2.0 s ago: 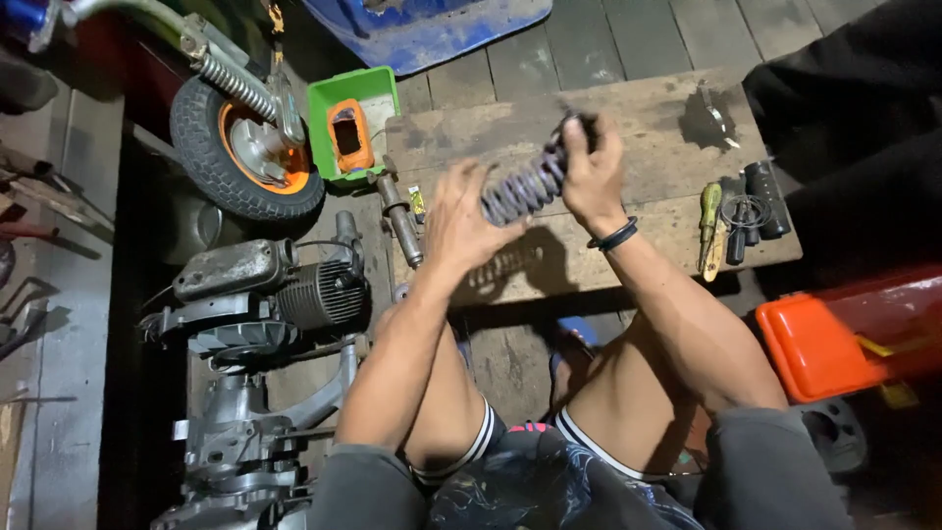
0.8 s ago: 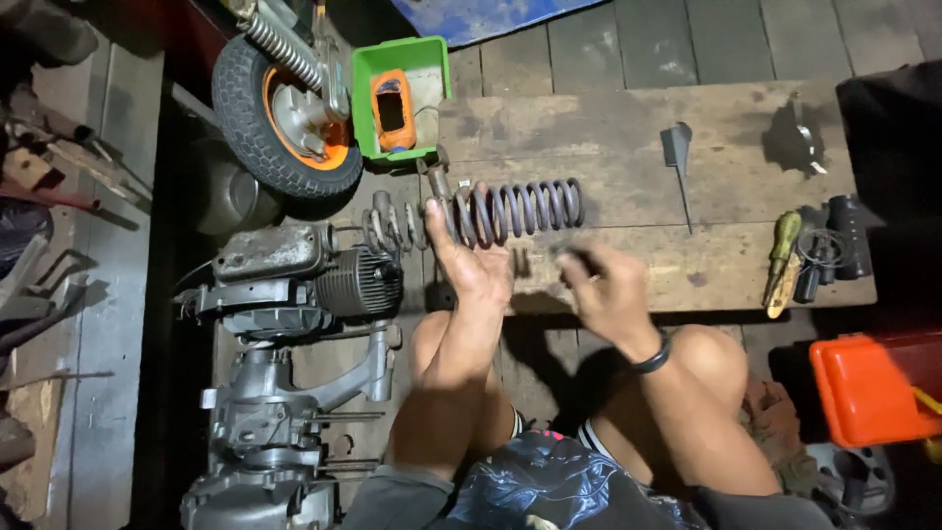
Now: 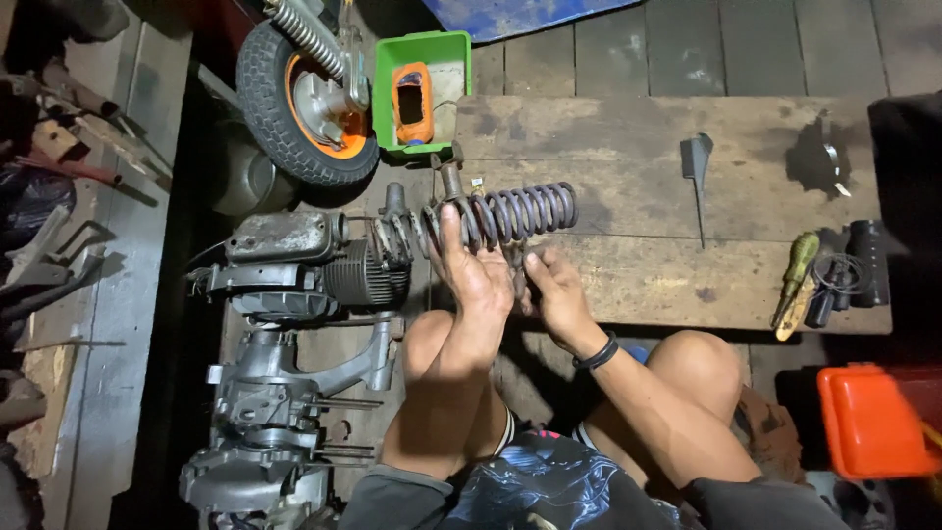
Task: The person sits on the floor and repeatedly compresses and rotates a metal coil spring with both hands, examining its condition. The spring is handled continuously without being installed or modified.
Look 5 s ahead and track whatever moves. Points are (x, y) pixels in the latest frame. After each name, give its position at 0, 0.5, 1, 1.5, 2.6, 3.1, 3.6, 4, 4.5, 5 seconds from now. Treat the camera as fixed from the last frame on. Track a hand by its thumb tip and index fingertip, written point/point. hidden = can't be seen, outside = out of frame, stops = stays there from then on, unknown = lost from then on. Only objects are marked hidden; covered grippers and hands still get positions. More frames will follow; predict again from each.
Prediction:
metal coil spring: (474, 224) (456, 231) (456, 230) (472, 223) (470, 220) (464, 216) (468, 213) stops
left hand: (441, 206)/(433, 205) (409, 215)/(435, 210) (405, 215)/(436, 213) (425, 207)/(447, 203) (422, 202)/(446, 200) (423, 198)/(447, 194) (427, 193)/(451, 192) (417, 195)/(445, 189) (430, 196)/(453, 190) (428, 195)/(455, 188)
right hand: (532, 254)/(520, 266) (531, 258)/(530, 266) (524, 252)/(521, 257) (526, 228)/(528, 235) (539, 229)/(546, 247) (526, 244)/(535, 265) (530, 232)/(540, 257) (531, 241)/(540, 263) (543, 225)/(543, 232) (541, 222)/(538, 234)

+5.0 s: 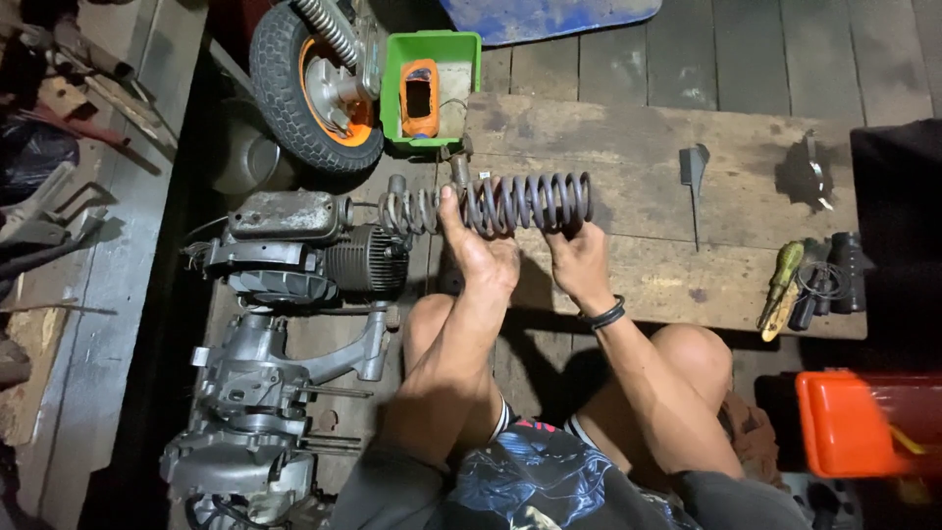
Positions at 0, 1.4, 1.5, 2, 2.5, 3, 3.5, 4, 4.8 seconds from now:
right hand: (549, 221)/(545, 233) (551, 227)/(551, 235) (556, 220)/(555, 233) (551, 219)/(552, 222) (537, 229)/(540, 234) (538, 238)/(548, 255) (556, 220)/(557, 237) (540, 233)/(541, 239) (547, 234)/(546, 248)

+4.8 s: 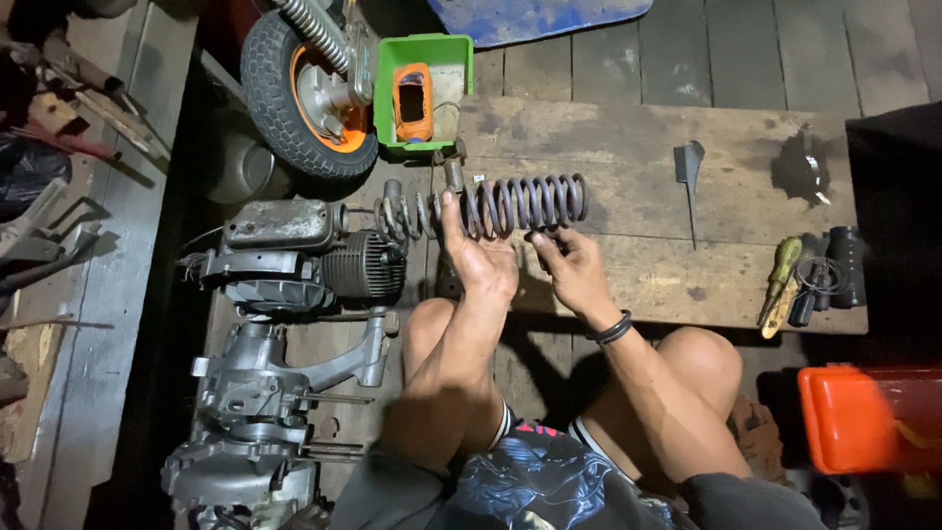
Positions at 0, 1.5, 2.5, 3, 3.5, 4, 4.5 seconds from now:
metal coil spring: (481, 209) (488, 224) (476, 224) (483, 221) (484, 228) (468, 220) (473, 223)
small metal scraper blade: (531, 236) (548, 253) (533, 248) (541, 253) (549, 258) (558, 264) (553, 257)
left hand: (446, 188)/(465, 185) (433, 214)/(466, 193) (418, 209)/(447, 199) (420, 204)/(452, 205) (422, 207)/(458, 206) (407, 207)/(438, 202) (428, 206)/(447, 199)
right hand: (540, 238)/(540, 251) (545, 246)/(544, 252) (539, 250)/(538, 260) (540, 233)/(537, 235) (574, 215)/(571, 218) (561, 269)/(567, 255) (558, 263)/(562, 255)

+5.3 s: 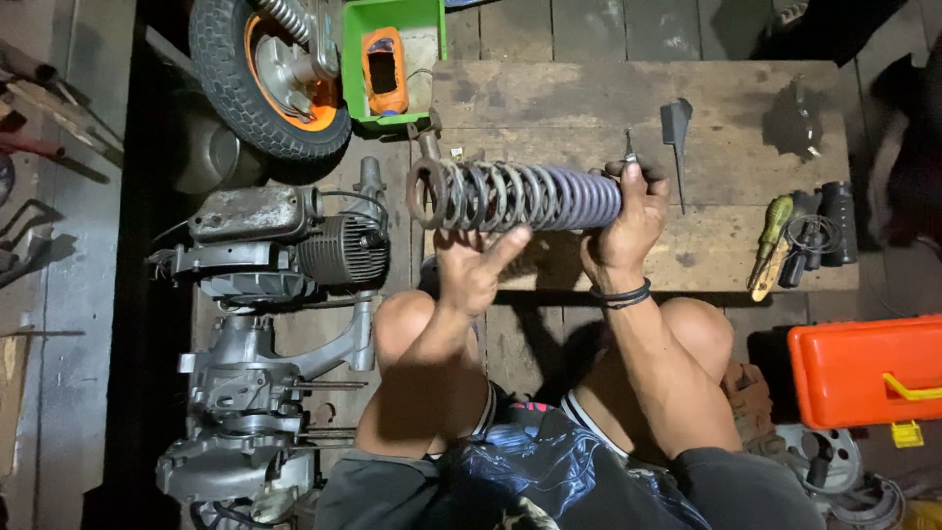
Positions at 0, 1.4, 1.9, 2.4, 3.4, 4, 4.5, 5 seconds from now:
metal coil spring: (518, 197) (513, 207) (507, 199) (476, 182) (485, 185) (547, 214) (549, 204) (552, 206)
small metal scraper blade: (630, 153) (637, 151) (645, 151) (573, 217) hidden (577, 239) (579, 234) (584, 234)
left hand: (528, 232)/(488, 174) (500, 255)/(490, 224) (496, 223)/(475, 196) (445, 187)/(447, 180) (452, 184)/(459, 194) (533, 190)/(526, 221) (570, 235)/(577, 181) (558, 226)/(573, 192)
right hand: (637, 163)/(640, 164) (644, 164)/(650, 159) (653, 158)/(669, 154) (573, 222)/(579, 216) (541, 190)/(544, 194) (580, 239)/(577, 244) (582, 235)/(585, 229) (588, 237)/(584, 242)

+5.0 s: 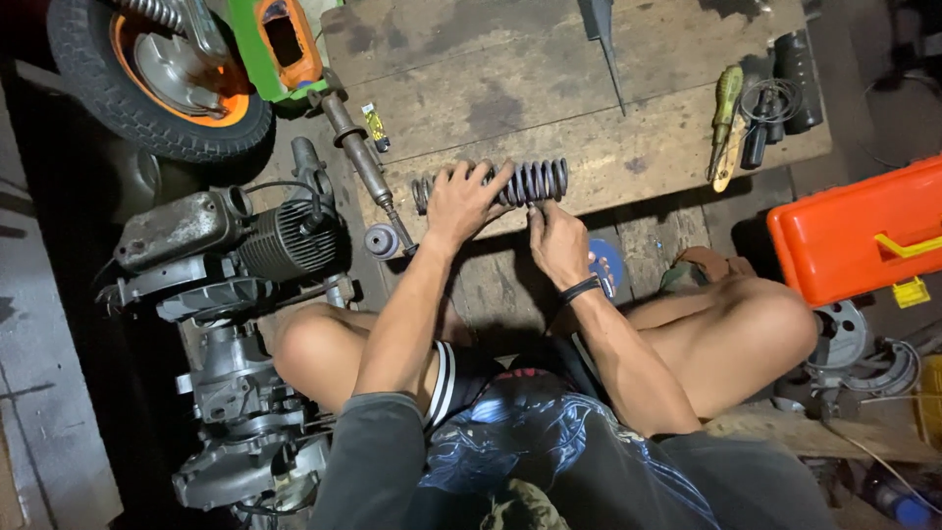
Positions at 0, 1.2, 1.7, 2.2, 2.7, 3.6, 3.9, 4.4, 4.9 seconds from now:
metal coil spring: (490, 185) (493, 179) (493, 178) (493, 177) (492, 178) (492, 177) (491, 182) (478, 171) (477, 166)
left hand: (504, 205)/(508, 167) (511, 200)/(513, 157) (513, 200)/(513, 155) (511, 202)/(513, 155) (511, 199)/(515, 156) (512, 201)/(513, 158) (512, 206)/(511, 162) (500, 196)/(496, 150) (499, 192)/(495, 147)
right hand: (536, 211)/(534, 216) (540, 207)/(542, 211) (533, 205)/(541, 211) (535, 203)/(541, 208) (538, 204)/(544, 209) (534, 202)/(541, 208) (533, 207)/(543, 209) (528, 197)/(533, 198) (531, 191)/(535, 189)

